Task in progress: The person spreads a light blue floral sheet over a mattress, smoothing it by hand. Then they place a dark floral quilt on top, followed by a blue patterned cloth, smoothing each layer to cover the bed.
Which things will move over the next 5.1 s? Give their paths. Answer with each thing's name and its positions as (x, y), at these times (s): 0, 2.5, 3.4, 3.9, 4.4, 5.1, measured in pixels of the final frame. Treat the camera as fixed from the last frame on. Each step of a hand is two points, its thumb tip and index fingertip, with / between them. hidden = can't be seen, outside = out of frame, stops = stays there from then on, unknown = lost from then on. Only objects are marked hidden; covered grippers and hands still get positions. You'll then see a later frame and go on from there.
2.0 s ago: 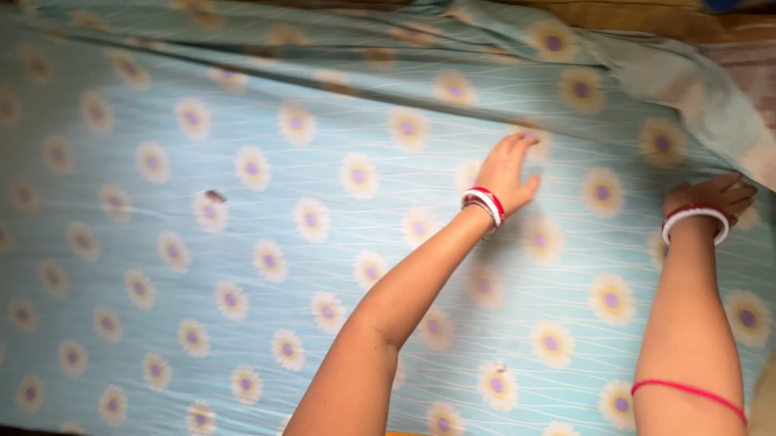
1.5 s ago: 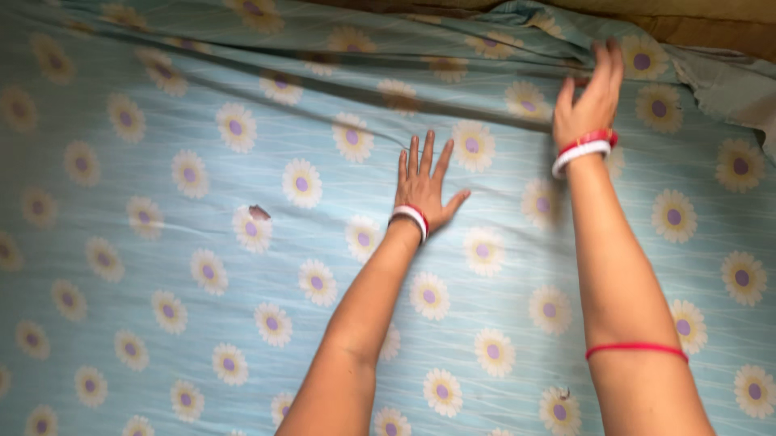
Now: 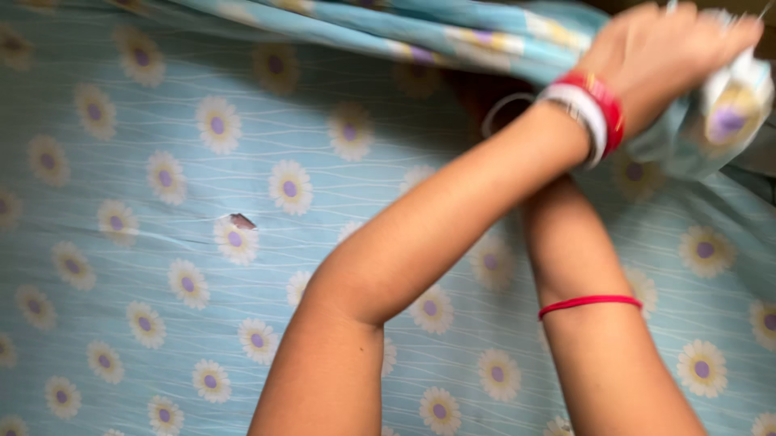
light blue floral sheet: (339, 206) (364, 211) (486, 256) (512, 206) (510, 192) (552, 221)
right hand: (461, 91)/(468, 57) (584, 50)/(627, 51) (605, 264)/(664, 250) (598, 241)/(643, 218) (719, 113)/outside (722, 101)/(716, 77)

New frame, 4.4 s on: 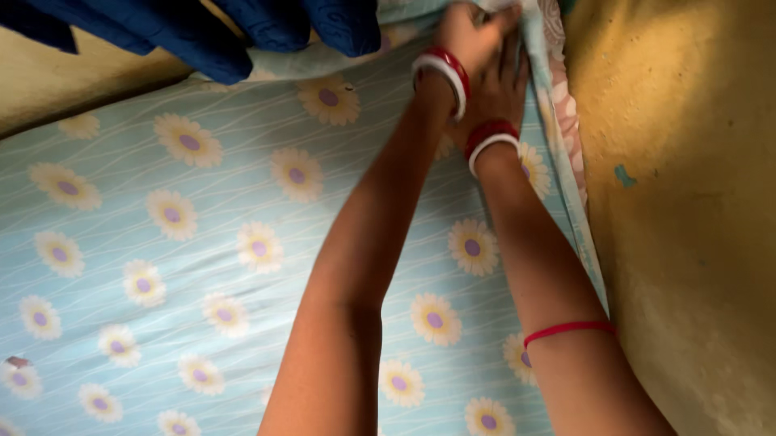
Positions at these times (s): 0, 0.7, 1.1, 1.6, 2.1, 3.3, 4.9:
light blue floral sheet: (285, 242) (346, 250) (336, 256) (340, 253) (341, 257) (281, 265) (275, 260)
left hand: (510, 10)/(504, 1) (420, 49)/(418, 20) (389, 111)/(382, 87) (351, 99)/(318, 90) (357, 127)/(333, 97) (398, 152)/(368, 102) (397, 162)/(367, 111)
right hand: (440, 99)/(471, 46) (434, 89)/(418, 73) (467, 56)/(459, 37) (450, 64)/(454, 42) (463, 82)/(458, 54) (542, 51)/(547, 21) (548, 30)/(557, 17)

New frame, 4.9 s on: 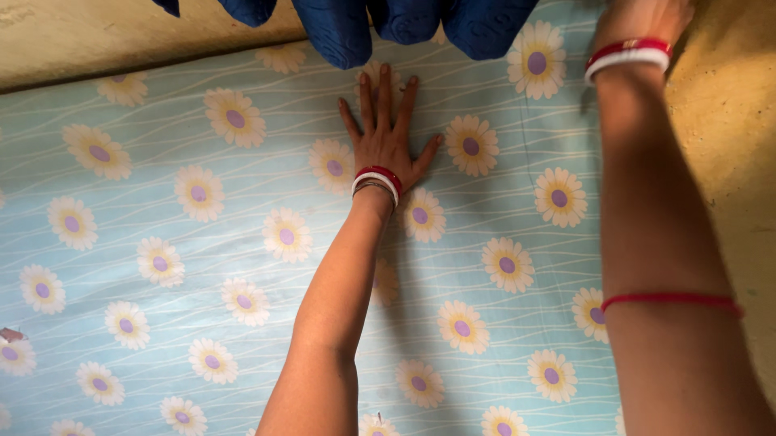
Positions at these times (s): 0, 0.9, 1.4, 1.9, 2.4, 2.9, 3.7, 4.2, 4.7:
light blue floral sheet: (297, 236) (294, 222) (299, 222) (317, 226) (254, 296) (196, 347) (125, 366) (56, 361) outside
left hand: (438, 138)/(410, 78) (435, 137)/(407, 72) (436, 139)/(407, 77) (439, 141)/(407, 80) (442, 198)/(427, 138) (182, 361)/(128, 347) (206, 375)/(175, 346) (53, 374)/(22, 344) outside
right hand: (613, 1)/outside (594, 13)/outside (505, 44)/outside (514, 57)/(578, 35) (381, 308)/(406, 273) (471, 254)/(484, 218) (157, 300)/(143, 265) (89, 299)/(90, 258) (30, 233)/outside

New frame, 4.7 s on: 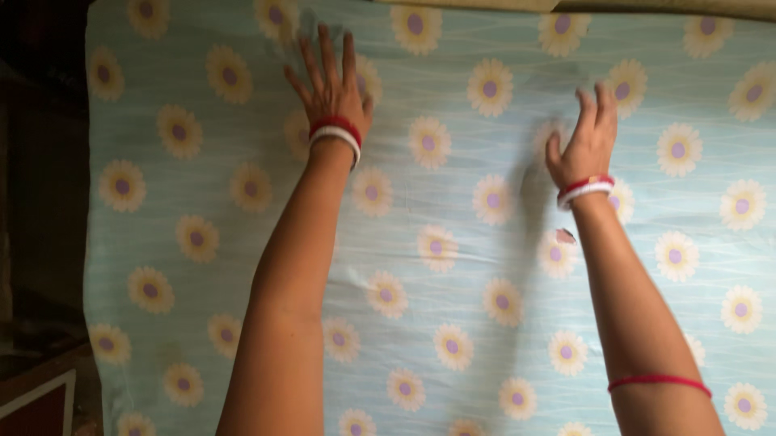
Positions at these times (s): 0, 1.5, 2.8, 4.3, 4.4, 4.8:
light blue floral sheet: (449, 230) (427, 225) (425, 232) (304, 342) (299, 324) (267, 281)
left hand: (369, 95)/(344, 32) (396, 59)/(363, 46) (362, 74)/(332, 15) (216, 318)/(176, 286) (224, 317)/(196, 282) (218, 320)/(185, 274)
right hand: (560, 135)/(582, 98) (566, 85)/(586, 69) (572, 98)/(622, 62) (231, 347)/(225, 318) (209, 300)/(214, 275) (176, 278)/(196, 241)

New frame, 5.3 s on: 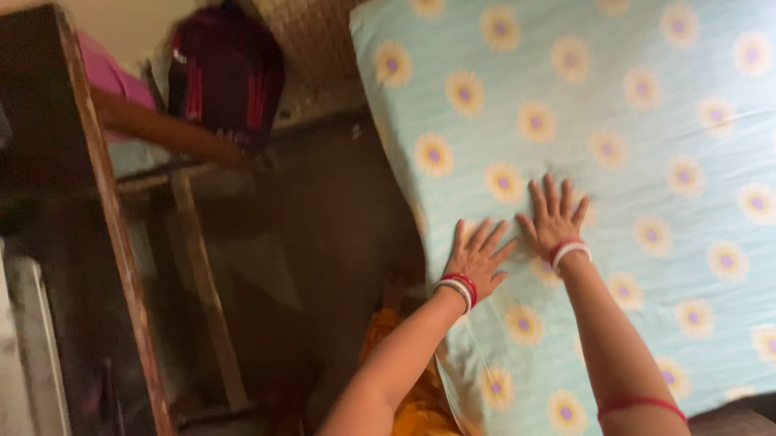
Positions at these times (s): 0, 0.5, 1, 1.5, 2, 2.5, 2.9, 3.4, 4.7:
light blue floral sheet: (600, 194) (577, 119) (560, 101) (564, 116) (576, 199) (577, 284) (596, 294) (718, 240) (744, 181)
left hand: (506, 269)/(512, 230) (479, 38)/outside outside outside (458, 225)/(468, 189) (451, 303)/(414, 279) (481, 387)/(462, 372) outside (686, 380)/(733, 375)
right hand: (518, 216)/(535, 180) (445, 148)/(467, 110) (431, 114)/(447, 75) (387, 169)/(391, 139) (451, 272)/(468, 232) (528, 365)/(561, 346) (534, 366)/(561, 347) outside (766, 339)/(752, 350)

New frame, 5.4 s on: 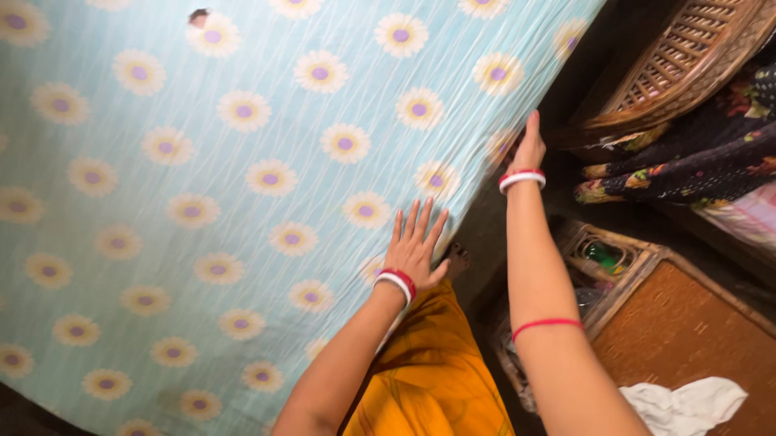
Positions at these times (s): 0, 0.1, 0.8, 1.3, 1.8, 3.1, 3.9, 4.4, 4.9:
light blue floral sheet: (242, 176) (252, 167) (323, 94) (326, 65) (339, 14) outside outside outside outside
left hand: (448, 263)/(443, 210) (459, 240)/(456, 186) (490, 184)/(484, 138) (496, 156)/(508, 116) (492, 153)/(507, 112) outside outside outside (621, 103)/(625, 60)
right hand: (535, 118)/(519, 127) (530, 98)/(521, 113) (528, 92)/(551, 84) (586, 9)/(600, 15) outside/(581, 13) outside outside outside (671, 25)/outside

